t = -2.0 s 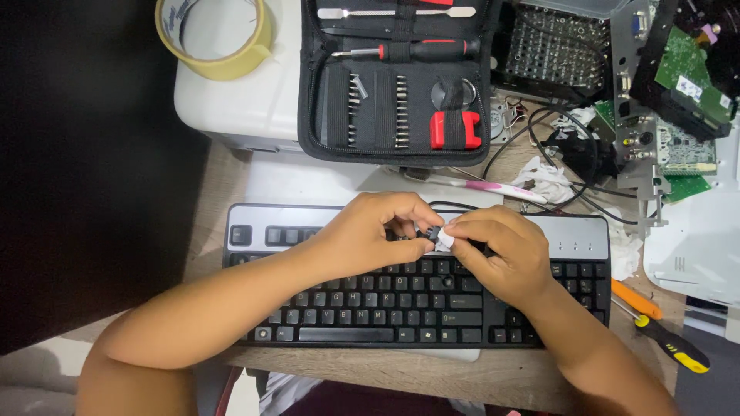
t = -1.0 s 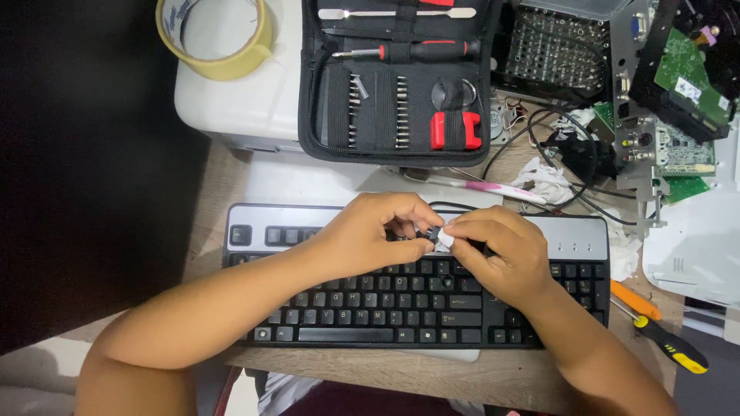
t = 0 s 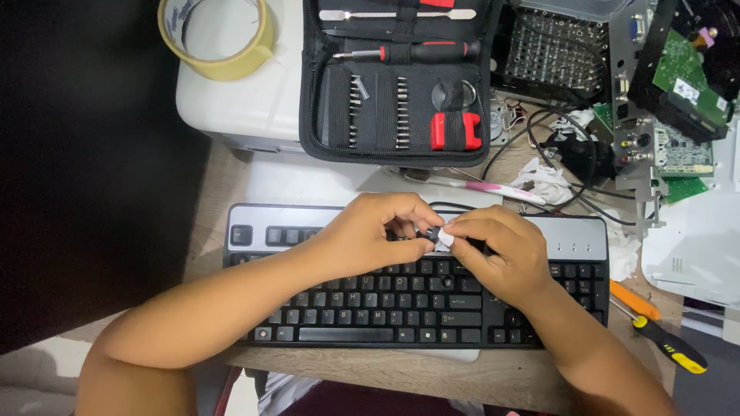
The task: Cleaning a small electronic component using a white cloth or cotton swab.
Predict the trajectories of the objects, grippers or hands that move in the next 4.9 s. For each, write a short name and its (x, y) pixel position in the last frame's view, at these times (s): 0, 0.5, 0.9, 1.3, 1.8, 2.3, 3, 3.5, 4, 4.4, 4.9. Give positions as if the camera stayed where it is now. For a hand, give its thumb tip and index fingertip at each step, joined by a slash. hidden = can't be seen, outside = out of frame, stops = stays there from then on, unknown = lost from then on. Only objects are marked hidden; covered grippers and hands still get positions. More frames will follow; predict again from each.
small white tissue wad: (445, 239) (445, 239) (445, 239) (445, 238) (445, 238) (446, 238) (444, 239) (439, 247) (434, 254) (430, 264) (436, 261)
left hand: (427, 249)/(436, 226) (425, 251)/(435, 227) (427, 249)/(435, 226) (427, 249)/(436, 227) (427, 249)/(435, 226) (427, 249)/(436, 227) (427, 246)/(435, 221) (428, 252)/(430, 231) (425, 257)/(425, 237) (425, 257)/(428, 233) (430, 259)/(431, 242)
right hand: (451, 231)/(452, 230) (452, 231)/(450, 230) (452, 231)/(450, 230) (452, 230)/(450, 229) (453, 231)/(451, 230) (452, 230)/(451, 228) (451, 231)/(449, 230) (446, 239)/(444, 239) (441, 248)/(437, 244) (436, 259)/(432, 255) (441, 253)/(438, 248)

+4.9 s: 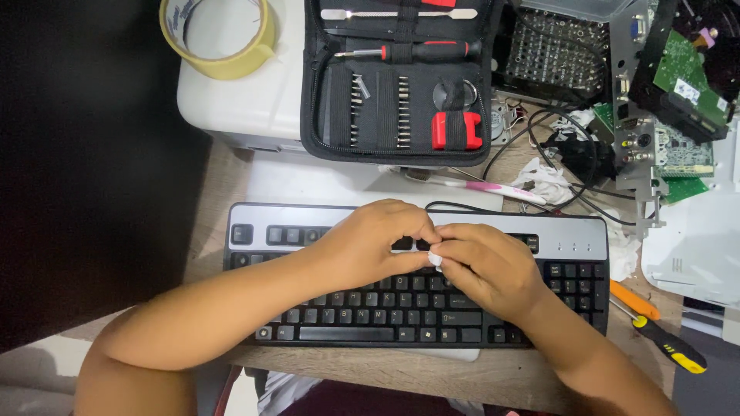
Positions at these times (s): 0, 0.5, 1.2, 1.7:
small white tissue wad: (436, 260) (440, 262) (451, 259) (449, 246)
left hand: (429, 259)/(430, 242) (432, 264)/(432, 244) (437, 266)/(437, 245) (430, 239)/(440, 228)
right hand: (440, 253)/(438, 247) (446, 254)/(443, 248) (458, 242)/(450, 242) (457, 244)/(448, 229)

